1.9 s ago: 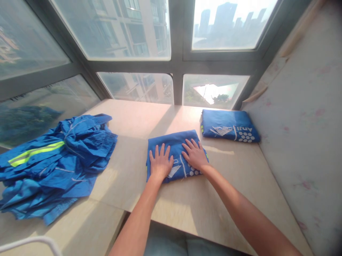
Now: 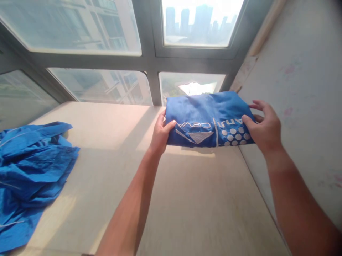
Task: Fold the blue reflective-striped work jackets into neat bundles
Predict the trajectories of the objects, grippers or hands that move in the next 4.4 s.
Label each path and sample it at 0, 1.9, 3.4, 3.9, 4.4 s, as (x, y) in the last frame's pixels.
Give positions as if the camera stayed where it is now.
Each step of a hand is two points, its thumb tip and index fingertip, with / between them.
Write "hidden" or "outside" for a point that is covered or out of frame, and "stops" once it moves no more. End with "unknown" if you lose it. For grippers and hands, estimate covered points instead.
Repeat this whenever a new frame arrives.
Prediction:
blue work jacket with white logo: (208, 121) (224, 139) stops
dark blue reflective-striped jacket: (29, 167) outside (73, 238) outside (106, 242)
left hand: (176, 122)/(171, 110) (25, 167)/(25, 160) outside (8, 182)/(33, 172) (134, 204)/(136, 187)
right hand: (243, 117)/(251, 103) (175, 171)/(172, 162) unknown

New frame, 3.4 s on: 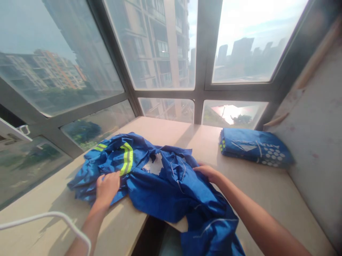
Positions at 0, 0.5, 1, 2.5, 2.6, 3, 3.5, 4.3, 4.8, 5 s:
dark blue reflective-striped jacket: (166, 181) (203, 176) (201, 170) (190, 177) (191, 182) (213, 191) (218, 182) (200, 152) (200, 158) (199, 161)
left hand: (119, 177)/(121, 172) (151, 145)/(152, 144) (185, 186)/(186, 175) (153, 177)/(151, 173) (146, 172)/(145, 167) (192, 166)/(191, 154) (177, 220)/(185, 207) (183, 173)/(182, 165) (176, 201)/(178, 193) (179, 196)/(182, 195)

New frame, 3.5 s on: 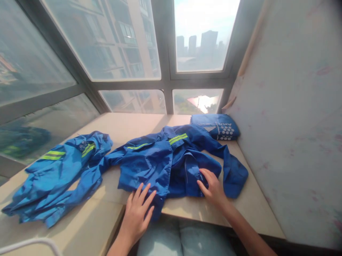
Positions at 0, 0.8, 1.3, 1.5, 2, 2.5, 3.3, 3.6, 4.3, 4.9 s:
dark blue reflective-striped jacket: (171, 160) (164, 144) (163, 147) (162, 148) (163, 150) stops
left hand: (151, 206)/(157, 192) (156, 163)/(155, 156) (151, 190)/(152, 182) (153, 185)/(155, 184) (154, 189)/(156, 183) (158, 189)/(160, 187) (161, 185)/(163, 186) (163, 186)/(164, 187) (164, 188)/(163, 190) (159, 195)/(160, 198)
right hand: (200, 182)/(197, 171) (177, 160)/(174, 152) (186, 169)/(188, 165) (182, 167)/(182, 168) (213, 155)/(213, 152) (183, 184)/(186, 189) (176, 188)/(174, 182) (178, 183)/(176, 183) (187, 182)/(184, 178) (195, 178)/(195, 176)

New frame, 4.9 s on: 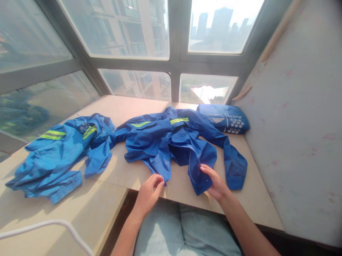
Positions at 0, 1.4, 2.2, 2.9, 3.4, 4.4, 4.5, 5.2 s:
left hand: (164, 182)/(164, 184) (170, 177)/(172, 177) (170, 180)/(171, 180) (173, 179)/(172, 179) (171, 179)/(170, 178) (170, 177)/(170, 176) (170, 176)/(170, 176) (168, 175)/(167, 175)
right hand: (200, 168)/(200, 166) (177, 176)/(173, 176) (176, 179)/(172, 178) (177, 185)/(170, 181) (177, 181)/(173, 180) (175, 175)/(172, 178) stops

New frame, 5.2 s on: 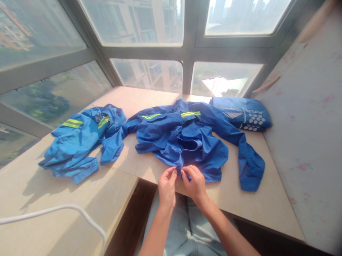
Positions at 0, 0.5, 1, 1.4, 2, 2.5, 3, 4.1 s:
dark blue reflective-striped jacket: (182, 134) (182, 135) (182, 134) (181, 134) (183, 139) stops
left hand: (177, 169)/(176, 168) (178, 171)/(176, 168) (178, 170)/(174, 168) (178, 170)/(175, 169) (182, 194)/(181, 202) (179, 171)/(182, 168) (181, 170)/(183, 170) (183, 166)/(184, 165)
right hand: (184, 171)/(180, 173) (183, 172)/(180, 174) (181, 167)/(180, 172) (180, 169)/(178, 171) (185, 184)/(185, 189) (186, 176)/(189, 181) (190, 172)/(185, 170) (188, 168)/(184, 162)

